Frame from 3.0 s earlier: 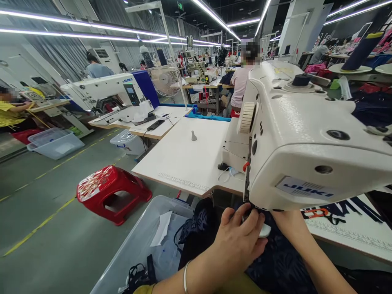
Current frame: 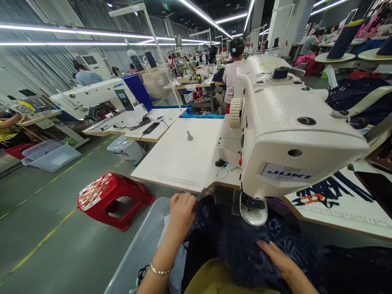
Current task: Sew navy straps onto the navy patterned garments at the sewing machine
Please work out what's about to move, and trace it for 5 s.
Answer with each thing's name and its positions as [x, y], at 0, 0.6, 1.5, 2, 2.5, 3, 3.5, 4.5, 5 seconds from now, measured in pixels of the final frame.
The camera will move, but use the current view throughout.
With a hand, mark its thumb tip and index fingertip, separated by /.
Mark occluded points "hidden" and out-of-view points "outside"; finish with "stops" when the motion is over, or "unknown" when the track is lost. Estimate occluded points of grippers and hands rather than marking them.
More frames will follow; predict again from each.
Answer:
navy patterned garment: [257, 249] [271, 255] [265, 256] [258, 243] [268, 244] [275, 243] [275, 242] [274, 242] [268, 243]
left hand: [189, 209]/[195, 209] [256, 242]/[254, 243] [268, 258]/[255, 234] [246, 216]/[257, 209] [253, 220]/[261, 209] [252, 218]/[257, 203] [254, 217]/[258, 203] [252, 216]/[257, 203] [253, 223]/[258, 208]
right hand: [258, 232]/[251, 241] [277, 221]/[265, 227] [264, 231]/[258, 235] [265, 218]/[255, 207] [265, 198]/[267, 201] [264, 195]/[260, 193] [263, 195]/[259, 192] [265, 196]/[269, 203] [263, 200]/[265, 203]

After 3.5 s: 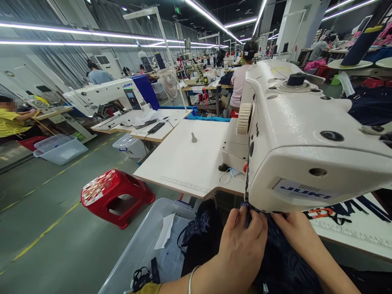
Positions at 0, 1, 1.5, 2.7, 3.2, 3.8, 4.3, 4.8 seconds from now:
navy patterned garment: [281, 260] [280, 259] [273, 259] [275, 252] [278, 252] [310, 275] [288, 268] [286, 269]
navy strap: hidden hidden hidden hidden hidden hidden [319, 187] [333, 201]
left hand: [258, 229]/[263, 214] [257, 229]/[263, 214] [257, 236]/[263, 220] [260, 236]/[263, 215] [251, 228]/[259, 214] [294, 277]/[315, 252] [270, 239]/[267, 250] [267, 234]/[268, 227]
right hand: [268, 206]/[264, 202] [271, 207]/[274, 215] [268, 211]/[271, 214] [269, 207]/[269, 209] [277, 212]/[271, 214] outside [303, 186]/[306, 191] [353, 215]/[331, 210]

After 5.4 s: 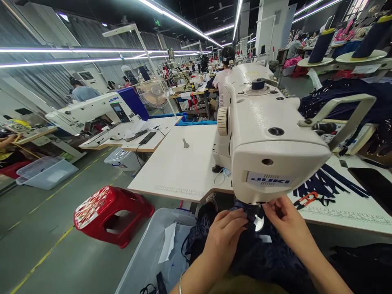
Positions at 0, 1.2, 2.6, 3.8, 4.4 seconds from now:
navy patterned garment: [257, 255] [259, 256] [272, 248] [267, 242] [271, 247]
left hand: [245, 225]/[252, 222] [249, 230]/[261, 224] [257, 227]/[257, 211] [258, 229]/[253, 209] [261, 236]/[257, 214]
right hand: [263, 203]/[268, 207] [259, 202]/[258, 200] [256, 195]/[251, 190] unknown

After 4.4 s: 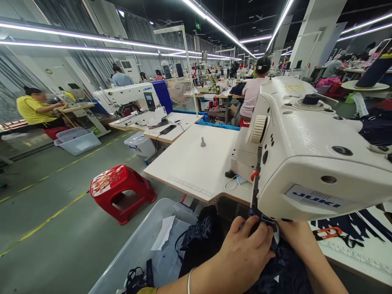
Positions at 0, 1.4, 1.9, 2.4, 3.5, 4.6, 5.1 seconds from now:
navy patterned garment: [283, 270] [278, 248] [279, 256] [293, 265] [279, 275] hidden hidden
left hand: [276, 254]/[273, 230] [277, 246]/[270, 225] [278, 249]/[278, 229] [293, 290]/[275, 274] [269, 252]/[277, 238] [258, 252]/[251, 248] unknown
right hand: [273, 211]/[266, 208] [284, 221]/[273, 219] unknown

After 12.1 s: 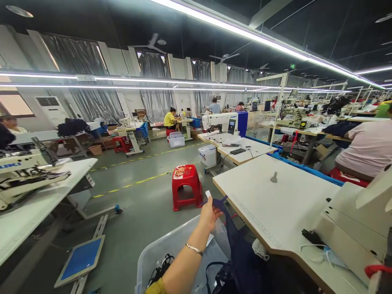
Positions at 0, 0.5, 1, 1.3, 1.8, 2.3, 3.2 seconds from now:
navy patterned garment: [242, 257] [266, 270] outside outside outside outside outside
left hand: [216, 195]/[218, 197] [245, 212]/[250, 223] [310, 288]/outside [310, 293]/outside outside outside outside

